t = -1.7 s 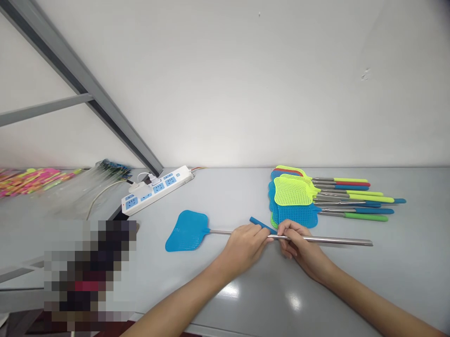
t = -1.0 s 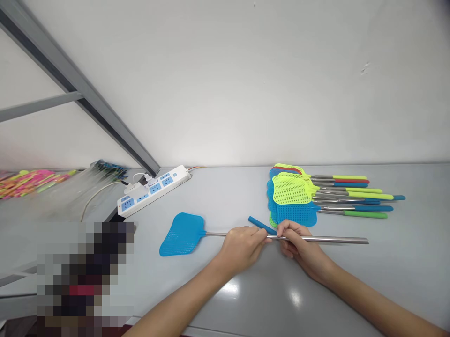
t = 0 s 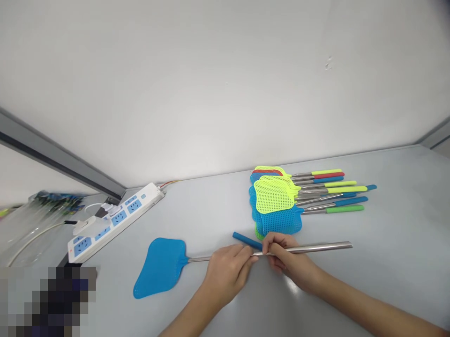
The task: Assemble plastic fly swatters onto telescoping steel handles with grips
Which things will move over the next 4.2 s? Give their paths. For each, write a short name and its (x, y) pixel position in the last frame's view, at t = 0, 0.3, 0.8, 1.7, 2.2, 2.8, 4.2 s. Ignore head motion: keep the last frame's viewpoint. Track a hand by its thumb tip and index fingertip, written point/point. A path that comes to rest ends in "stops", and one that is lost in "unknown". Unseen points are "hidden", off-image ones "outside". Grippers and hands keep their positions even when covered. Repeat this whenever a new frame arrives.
blue fly swatter with bare telescoping steel handle: (253, 255) (254, 259) (251, 247) (255, 247) (256, 249) (259, 251) (241, 246)
left hand: (253, 258)/(250, 264) (249, 262)/(244, 267) (241, 250)/(239, 253) (245, 251)/(241, 252) (248, 253)/(243, 254) (255, 254)/(257, 250) (246, 250)/(231, 252)
right hand: (268, 247)/(267, 253) (274, 252)/(275, 258) (275, 238)/(276, 245) (275, 237)/(275, 245) (275, 238)/(276, 246) (273, 240)/(274, 249) (277, 234)/(279, 240)

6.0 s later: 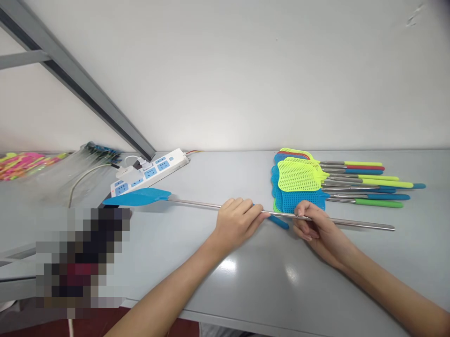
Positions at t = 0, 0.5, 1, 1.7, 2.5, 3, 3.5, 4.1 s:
blue fly swatter with bare telescoping steel handle: (262, 212) (250, 213) (245, 206) (255, 206) (252, 210) stops
left hand: (265, 215)/(258, 214) (264, 218)/(246, 218) (247, 207)/(232, 211) (257, 210)/(248, 208) (262, 213)/(247, 215) (257, 210)/(241, 213) (260, 211)/(243, 214) (260, 213)/(247, 214)
right hand: (299, 209)/(301, 216) (301, 209)/(305, 218) (318, 199)/(324, 204) (313, 201)/(316, 206) (315, 204)/(319, 209) (323, 199)/(328, 202) (326, 197)/(330, 200) (326, 198)/(329, 201)

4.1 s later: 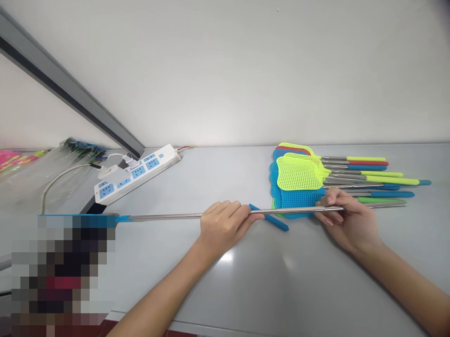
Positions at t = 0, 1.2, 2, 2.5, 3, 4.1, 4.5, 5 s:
blue fly swatter with bare telescoping steel handle: (247, 212) (247, 210) (249, 210) (254, 205) (271, 193) (295, 190) stops
left hand: (258, 216)/(244, 217) (255, 213)/(244, 214) (256, 214)/(246, 213) (253, 210)/(245, 209) (243, 202)/(242, 199) (235, 198)/(236, 201) (237, 200)/(238, 203) (239, 201)/(239, 204)
right hand: (330, 199)/(333, 203) (322, 196)/(319, 204) (327, 208)/(320, 211) (323, 202)/(317, 202) (365, 173)/(363, 179) (391, 169)/(402, 170) (387, 168)/(389, 172) (382, 170)/(382, 175)

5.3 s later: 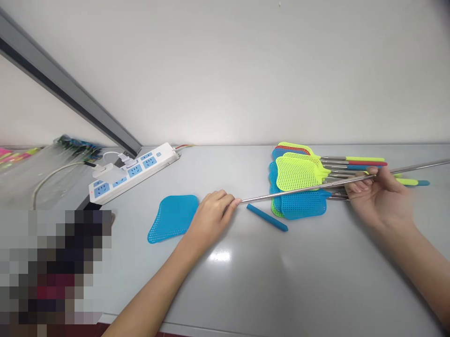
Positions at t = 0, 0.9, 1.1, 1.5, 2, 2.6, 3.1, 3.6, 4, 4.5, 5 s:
blue fly swatter with bare telescoping steel handle: (297, 191) (300, 193) (299, 195) (297, 195) (296, 195) (295, 193) (294, 198) (298, 199) stops
left hand: (239, 202)/(236, 210) (241, 202)/(234, 215) (241, 201)/(233, 216) (241, 203)/(233, 219) (240, 202)/(232, 216) (240, 202)/(231, 214) (241, 205)/(231, 219) (237, 202)/(226, 218) (233, 198)/(221, 217) (233, 198)/(223, 219) (239, 201)/(229, 221)
right hand: (383, 168)/(376, 172) (402, 168)/(392, 177) (402, 168)/(392, 176) (398, 168)/(392, 178) (383, 173)/(384, 178) (384, 170)/(379, 177) (389, 174)/(392, 183) (384, 181)/(391, 187) (384, 183)/(390, 190) (377, 184)/(382, 191) (369, 184)/(379, 194)

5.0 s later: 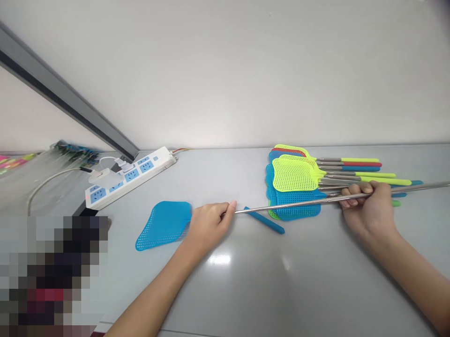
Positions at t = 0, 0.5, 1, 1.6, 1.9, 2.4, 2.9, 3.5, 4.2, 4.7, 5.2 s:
blue fly swatter with bare telescoping steel handle: (294, 204) (291, 205) (296, 207) (305, 198) (317, 213) (327, 222) (330, 220) (333, 218) (336, 221) (339, 221) (342, 222)
left hand: (235, 205)/(226, 225) (240, 212)/(232, 224) (246, 217)/(237, 227) (239, 208)/(231, 219) (249, 220)/(247, 226) (259, 227)/(256, 233) (248, 222)/(243, 226) (249, 227)/(244, 237) (255, 227)/(248, 239) (252, 225)/(250, 221) (237, 207)/(240, 208)
right hand: (364, 185)/(374, 195) (359, 184)/(365, 194) (358, 184)/(359, 197) (366, 176)/(362, 193) (316, 195)/(311, 212) (302, 207)/(298, 228) (303, 205)/(300, 221) (306, 205)/(307, 223) (301, 207)/(299, 228) (302, 207)/(296, 225) (305, 207)/(303, 229)

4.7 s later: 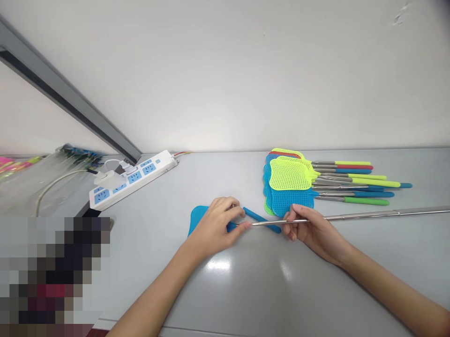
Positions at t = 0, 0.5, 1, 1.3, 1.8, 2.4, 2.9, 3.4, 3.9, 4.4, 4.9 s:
left hand: (249, 224)/(248, 220) (236, 207)/(238, 208) (251, 227)/(241, 237) (251, 227)/(241, 239) (252, 227)/(241, 239) (251, 227)/(241, 238) (252, 225)/(241, 238) (252, 225)/(243, 237) (252, 224)/(244, 237) stops

